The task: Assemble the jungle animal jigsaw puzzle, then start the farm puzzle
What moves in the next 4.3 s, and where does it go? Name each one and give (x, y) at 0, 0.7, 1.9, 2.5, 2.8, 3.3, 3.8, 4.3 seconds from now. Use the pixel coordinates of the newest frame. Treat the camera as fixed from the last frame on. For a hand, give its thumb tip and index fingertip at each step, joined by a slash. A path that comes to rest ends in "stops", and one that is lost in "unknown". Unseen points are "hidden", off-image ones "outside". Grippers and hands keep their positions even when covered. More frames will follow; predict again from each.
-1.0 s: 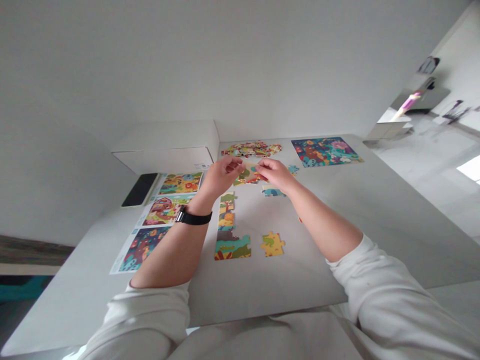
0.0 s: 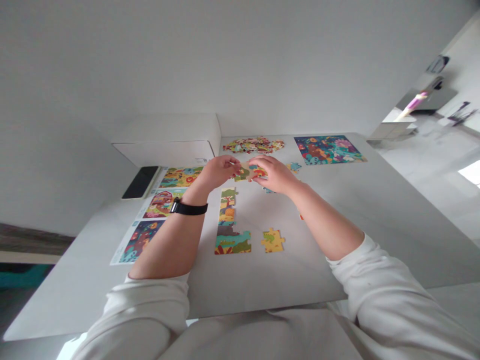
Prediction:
cream corner puzzle piece with green treetop: (244, 171) (232, 191) (245, 189) (248, 190) (245, 189) (242, 190) stops
joined puzzle section with river and crocodile: (227, 233) (227, 233) (237, 231) stops
left hand: (240, 166)/(239, 168) (225, 202)/(228, 190) (237, 194)/(238, 183) (245, 196)/(246, 187) (242, 196)/(243, 185) (240, 197)/(241, 187) (228, 170)/(229, 167) (225, 169)/(226, 163)
right hand: (255, 178)/(247, 167) (247, 196)/(241, 195) (262, 191)/(255, 178) (277, 192)/(270, 184) (278, 192)/(272, 187) (278, 192)/(272, 187) (280, 168)/(278, 166) unknown

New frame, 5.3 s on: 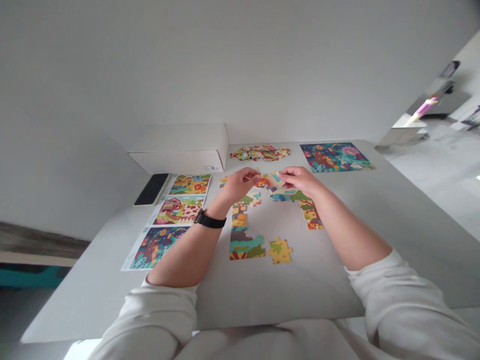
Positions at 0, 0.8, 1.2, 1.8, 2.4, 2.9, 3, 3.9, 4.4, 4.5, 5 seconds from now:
cream edge puzzle piece with blue cloud: (275, 181) (268, 183) (268, 184) (263, 183) (260, 196) stops
left hand: (259, 178)/(257, 178) (264, 187)/(259, 189) (263, 188)/(258, 192) (256, 185)/(254, 189) (244, 197)/(244, 188) (248, 205)/(252, 195) (248, 203)/(253, 196) (253, 203)/(258, 193) (257, 212)/(261, 201) stops
right hand: (275, 175)/(279, 178) (270, 183)/(274, 183) (272, 181)/(275, 183) (272, 191)/(265, 184) (272, 202)/(267, 199) (271, 203)/(266, 200) (271, 202)/(266, 199) (269, 200)/(266, 200) (274, 204)/(268, 202) (275, 207)/(268, 204) (272, 207)/(267, 201)

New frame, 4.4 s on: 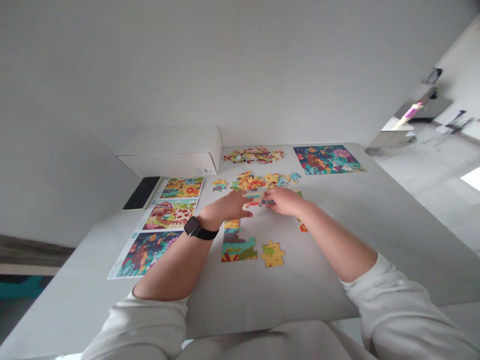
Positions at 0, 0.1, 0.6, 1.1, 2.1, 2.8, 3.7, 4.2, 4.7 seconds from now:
left hand: (250, 215)/(255, 203) (250, 215)/(254, 203) (250, 213)/(256, 204) (235, 186)/(237, 183) (236, 181)/(237, 170) (252, 184)/(249, 175) (247, 189)/(251, 171) (235, 186)/(242, 174) (238, 175)/(240, 163)
right hand: (267, 206)/(261, 205) (269, 209)/(262, 206) (266, 210)/(260, 204) (275, 191)/(270, 186) (280, 178)/(279, 170) (274, 184)/(274, 178) (276, 183)/(274, 178) (267, 181)/(262, 173) (253, 189)/(251, 178)

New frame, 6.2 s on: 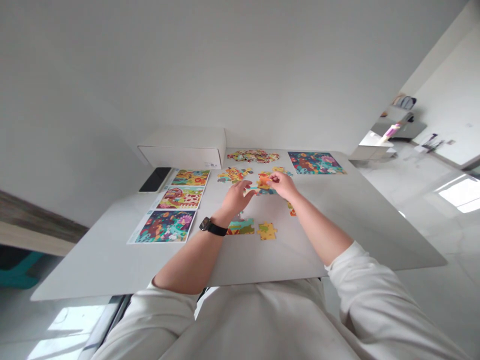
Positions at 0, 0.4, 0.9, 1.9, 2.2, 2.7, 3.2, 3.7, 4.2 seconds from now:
orange and yellow corner puzzle piece: (265, 181) (275, 197) (277, 198) (303, 221) stops
left hand: (254, 192)/(254, 186) (273, 201)/(264, 203) (273, 197)/(267, 203) (292, 235)/(302, 228) (291, 239)/(304, 231) (293, 241)/(302, 231) (293, 240)/(300, 232) (293, 240)/(300, 232) (266, 222)/(265, 210)
right hand: (267, 183)/(269, 182) (279, 196)/(280, 195) (281, 198)/(283, 200) (305, 217)/(306, 215) (304, 218)/(305, 217) (302, 218)/(303, 216) (302, 218)/(301, 213) (301, 220)/(295, 217) (299, 221)/(296, 216)

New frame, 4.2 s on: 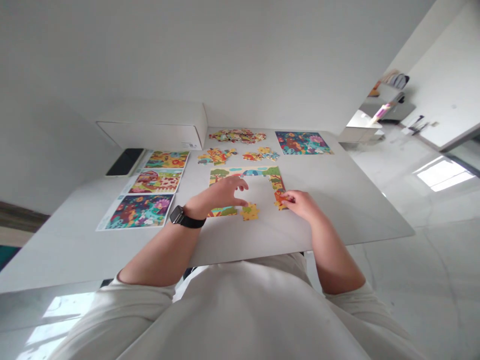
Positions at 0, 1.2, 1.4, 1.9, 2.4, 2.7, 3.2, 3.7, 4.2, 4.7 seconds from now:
left hand: (248, 203)/(247, 191) (252, 196)/(253, 189) (231, 168)/(235, 172) (206, 145)/(211, 163) (219, 139)/(219, 138) (226, 144)/(225, 142) (211, 138)/(210, 136) (215, 141)/(215, 138) stops
right hand: (283, 202)/(280, 197) (283, 198)/(280, 196) (285, 194)/(281, 191) (275, 171)/(273, 170) (265, 161)/(261, 158) (258, 161)/(257, 156) (268, 156)/(269, 150) (266, 157)/(263, 150) (275, 149)/(273, 144) (275, 151)/(274, 147)

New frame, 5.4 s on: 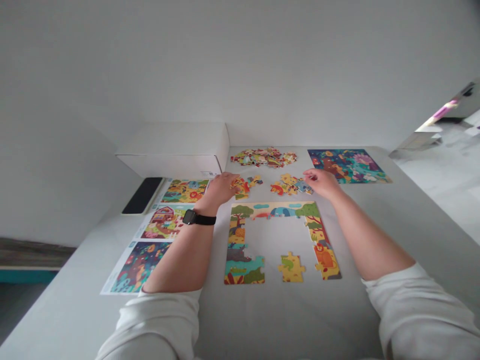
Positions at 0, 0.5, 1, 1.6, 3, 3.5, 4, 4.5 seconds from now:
red and orange striped puzzle piece: (239, 188) (244, 187) (262, 177) (296, 228) (317, 263) stops
left hand: (238, 188)/(241, 179) (247, 192)/(246, 182) (270, 185)/(266, 168) (298, 237)/(296, 216) (298, 272)/(298, 252) (294, 274)/(300, 257) (293, 273)/(305, 260) (294, 272)/(304, 260)
right hand: (305, 178)/(303, 176) (304, 180)/(301, 178) (297, 180)/(294, 180) (302, 232)/(300, 232) (309, 256)/(307, 243) (307, 264)/(309, 252) (312, 256)/(307, 250) (311, 246)/(312, 243)

